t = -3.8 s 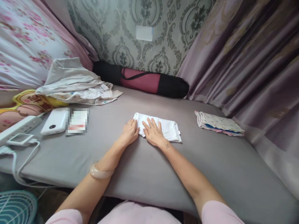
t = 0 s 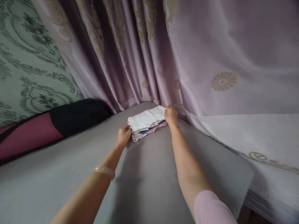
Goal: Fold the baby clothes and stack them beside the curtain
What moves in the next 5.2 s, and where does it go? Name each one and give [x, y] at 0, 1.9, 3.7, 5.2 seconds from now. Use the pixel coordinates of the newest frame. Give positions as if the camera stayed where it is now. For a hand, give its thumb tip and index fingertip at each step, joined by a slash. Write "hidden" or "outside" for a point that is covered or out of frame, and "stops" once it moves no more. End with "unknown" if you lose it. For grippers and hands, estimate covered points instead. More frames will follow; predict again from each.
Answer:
pale pink long-sleeved baby shirt: outside outside hidden [76, 142]
left hand: [130, 129]/[131, 126] outside unknown
right hand: [166, 110]/[164, 108] [108, 156]/[109, 153] outside/[34, 218] outside

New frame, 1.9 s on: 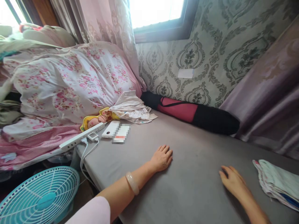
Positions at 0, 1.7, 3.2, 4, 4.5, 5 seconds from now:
pale pink long-sleeved baby shirt: [128, 105] hidden [184, 129] [179, 138] [186, 144] [181, 167]
right hand: [222, 170]/[219, 167] [175, 160]/[176, 153] [196, 151]/[193, 140] [211, 149]/[214, 135] [252, 165]/[244, 155] [239, 164]/[232, 158]

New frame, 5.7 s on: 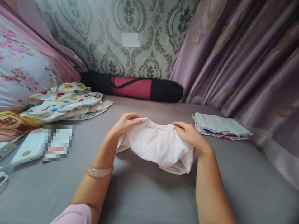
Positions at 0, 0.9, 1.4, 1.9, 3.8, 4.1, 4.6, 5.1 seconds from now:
pale pink long-sleeved baby shirt: [158, 145] [157, 141] [151, 143] [148, 138] [156, 106] [152, 116] [153, 114] [156, 108]
left hand: [146, 121]/[143, 122] [142, 117]/[141, 123] [132, 120]/[130, 122] [118, 111]/[121, 108] [125, 72]/[127, 79] [130, 72]/[133, 76] [133, 73]/[133, 77] unknown
right hand: [175, 127]/[171, 125] [173, 123]/[171, 122] [168, 122]/[165, 120] [171, 118]/[169, 110] [194, 84]/[189, 86] [196, 80]/[188, 88] [193, 88]/[189, 92] [193, 87]/[187, 90]

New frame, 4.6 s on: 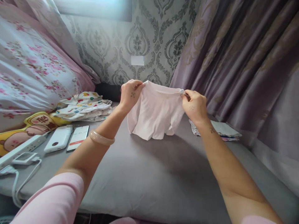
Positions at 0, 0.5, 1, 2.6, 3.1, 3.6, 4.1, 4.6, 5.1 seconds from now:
pale pink long-sleeved baby shirt: [156, 112] [158, 107] [159, 113] [156, 147] [148, 161] [148, 153] [149, 146] stops
right hand: [183, 94]/[181, 97] [182, 93]/[179, 95] [181, 95]/[179, 95] [198, 101]/[191, 100] [162, 128]/[162, 129] [160, 125]/[160, 126] [161, 121]/[161, 121] [153, 126]/[156, 121] [153, 126]/[156, 121]

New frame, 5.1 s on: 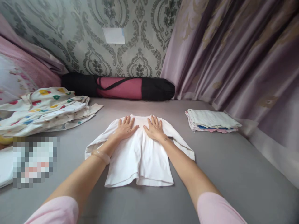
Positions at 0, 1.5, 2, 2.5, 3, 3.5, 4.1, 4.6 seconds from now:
left hand: [138, 126]/[133, 118] [163, 127]/[161, 122] [165, 128]/[161, 121] [170, 133]/[165, 123] [172, 135]/[165, 121] [172, 135]/[164, 120] [172, 135]/[165, 120] [170, 131]/[164, 120]
right hand: [144, 126]/[148, 118] [201, 146]/[192, 141] [199, 143]/[199, 141] [202, 130]/[201, 128] [201, 134]/[200, 134] [181, 130]/[178, 127] [181, 132]/[189, 130] [181, 132]/[188, 129]

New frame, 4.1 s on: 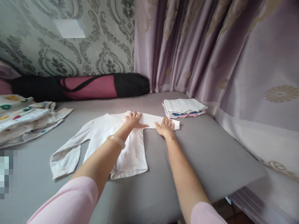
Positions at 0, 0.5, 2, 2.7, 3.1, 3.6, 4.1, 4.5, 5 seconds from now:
left hand: [149, 126]/[142, 114] [146, 123]/[141, 114] [70, 155]/[62, 161] [69, 156]/[60, 164] [64, 159]/[60, 162] [25, 151]/[41, 138] [21, 160]/[43, 146] [39, 144]/[41, 144] [29, 146]/[34, 144]
right hand: [157, 122]/[165, 118] [157, 122]/[165, 118] [122, 119]/[127, 112] [97, 122]/[104, 116] stops

